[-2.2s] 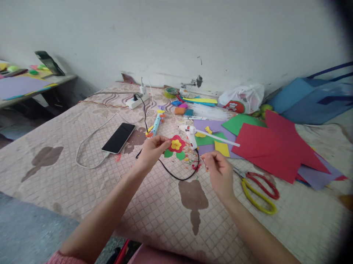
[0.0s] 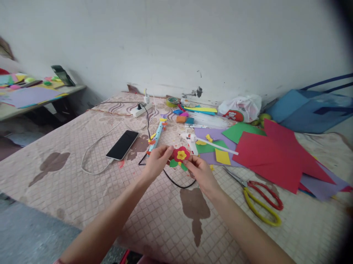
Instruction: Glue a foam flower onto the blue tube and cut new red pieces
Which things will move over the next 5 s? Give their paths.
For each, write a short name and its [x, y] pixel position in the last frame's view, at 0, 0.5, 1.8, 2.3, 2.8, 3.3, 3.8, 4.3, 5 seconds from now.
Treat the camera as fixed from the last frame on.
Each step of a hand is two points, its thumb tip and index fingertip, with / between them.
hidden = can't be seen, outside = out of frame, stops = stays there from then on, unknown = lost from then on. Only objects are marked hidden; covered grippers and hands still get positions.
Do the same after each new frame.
red foam flower with yellow center and green leaves: [181, 155] [185, 154] [149, 115] [143, 121] [149, 126] [157, 130] [157, 120] [160, 120] [155, 112]
light blue decorated tube: [156, 137] [156, 137] [156, 137] [154, 140] [154, 154] [156, 158] [155, 154] stops
left hand: [175, 148]/[176, 154] [155, 147]/[153, 153] [148, 116]/[145, 119] [141, 122]/[138, 125] [146, 127]/[144, 130] [155, 131]/[153, 132] [157, 121]/[156, 123] [158, 121]/[156, 122] [153, 113]/[150, 114]
right hand: [183, 159]/[187, 165] [187, 159]/[191, 165] [167, 146]/[166, 149] [157, 131]/[160, 134] [157, 140]/[160, 145] [158, 146]/[160, 149] stops

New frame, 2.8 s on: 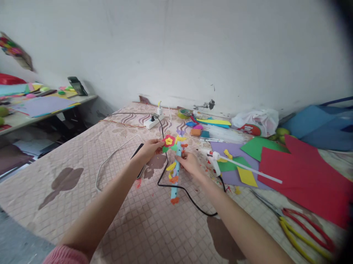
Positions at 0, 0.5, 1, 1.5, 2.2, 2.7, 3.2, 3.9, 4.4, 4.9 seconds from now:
red foam flower with yellow center and green leaves: [169, 142] [176, 145] [176, 134] [178, 134] [172, 126] [176, 126] [178, 128] [173, 127] [177, 132] [180, 133]
left hand: [167, 143]/[164, 145] [174, 146]/[172, 147] [175, 135]/[174, 137] [176, 135]/[174, 136] [170, 127]/[167, 128] [175, 128]/[172, 129] [178, 130]/[174, 130] [173, 129]/[169, 130] [175, 134]/[174, 134] [180, 136]/[176, 137]

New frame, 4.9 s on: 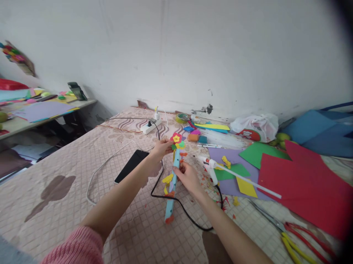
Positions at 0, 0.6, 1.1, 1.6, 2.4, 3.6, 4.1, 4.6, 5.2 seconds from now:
right hand: [174, 168]/[178, 172] [175, 168]/[178, 173] [175, 169]/[179, 173] [175, 169]/[178, 174] [174, 169]/[178, 174] [173, 169]/[177, 174] [174, 169]/[177, 174] [202, 186]/[202, 189] [201, 170]/[205, 172]

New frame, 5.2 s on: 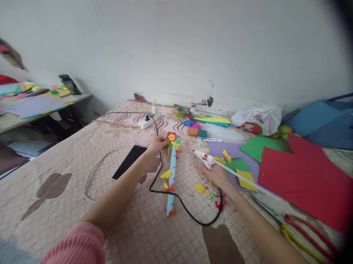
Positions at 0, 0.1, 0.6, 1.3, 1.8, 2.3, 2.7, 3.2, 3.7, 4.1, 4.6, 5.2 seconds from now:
red foam flower with yellow center and green leaves: [172, 138] [173, 138] [168, 137] [164, 136] [167, 139] [165, 136] [170, 135] [165, 134] [164, 134] [167, 137] [169, 135] [170, 135]
white hot glue gun: [206, 159] [208, 159] [211, 156] [208, 145] [201, 140] [200, 138] [199, 137] [193, 133] [191, 133] [192, 134] [194, 136] [188, 136]
left hand: [171, 142]/[167, 142] [171, 142]/[168, 142] [169, 140]/[166, 142] [164, 140]/[159, 141] [165, 142]/[161, 142] [166, 141]/[162, 142] [170, 139]/[166, 138] [165, 139]/[165, 140] [163, 139]/[161, 140] [168, 142]/[168, 142] [169, 141]/[171, 140] [170, 140]/[172, 140]
right hand: [201, 165]/[205, 167] [202, 165]/[205, 167] [205, 161]/[208, 166] [203, 151]/[203, 162] [195, 144]/[195, 151] [194, 143]/[195, 151] [194, 141]/[195, 151] [188, 139]/[189, 146] [186, 139]/[187, 145] [187, 140]/[190, 147] [189, 143]/[191, 148] [185, 143]/[185, 145]

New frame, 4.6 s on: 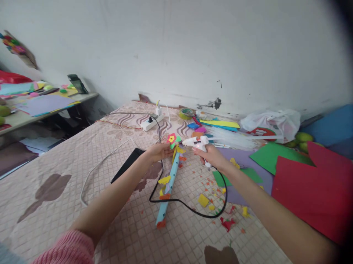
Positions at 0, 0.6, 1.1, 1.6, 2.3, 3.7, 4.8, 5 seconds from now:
red foam flower with yellow center and green leaves: [172, 139] [173, 139] [172, 139] [172, 139] [175, 139] [181, 143] stops
white hot glue gun: [199, 142] [192, 142] [192, 143] [192, 142] [208, 155] [205, 171] [208, 170] [209, 171]
left hand: [172, 145]/[174, 144] [173, 144]/[174, 144] [172, 145]/[173, 145] [172, 145]/[174, 144] [175, 143]/[174, 143] [180, 147]/[177, 146] stops
right hand: [193, 149]/[195, 155] [189, 149]/[189, 151] [188, 149]/[189, 151] [188, 150]/[189, 152] [202, 162]/[211, 177] [199, 178]/[208, 192] [202, 178]/[208, 189] [203, 178]/[209, 190]

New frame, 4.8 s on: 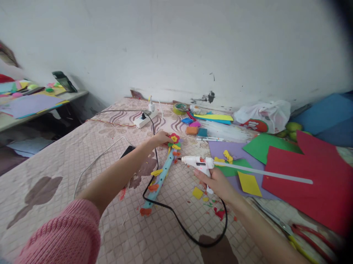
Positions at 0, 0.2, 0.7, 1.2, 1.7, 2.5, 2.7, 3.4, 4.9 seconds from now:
red foam flower with yellow center and green leaves: [174, 139] [174, 139] [172, 140] [172, 141] [173, 129] [174, 128] [175, 130] [176, 140] [174, 141]
light blue decorated tube: [162, 177] [162, 177] [162, 177] [158, 184] [155, 184] [157, 173] [157, 173] [161, 176] [163, 177]
white hot glue gun: [202, 164] [202, 164] [210, 165] [214, 170] [213, 164] [204, 155] stops
left hand: [176, 144]/[175, 141] [175, 142]/[174, 141] [167, 143]/[164, 139] [172, 162]/[167, 161] [169, 159]/[164, 156] [169, 155]/[164, 154] [170, 155]/[165, 155] [173, 156]/[167, 158] [175, 138]/[173, 139]
right hand: [195, 171]/[202, 182] [196, 172]/[203, 183] [202, 173]/[210, 189] [205, 179]/[212, 196] [207, 173]/[210, 184] unknown

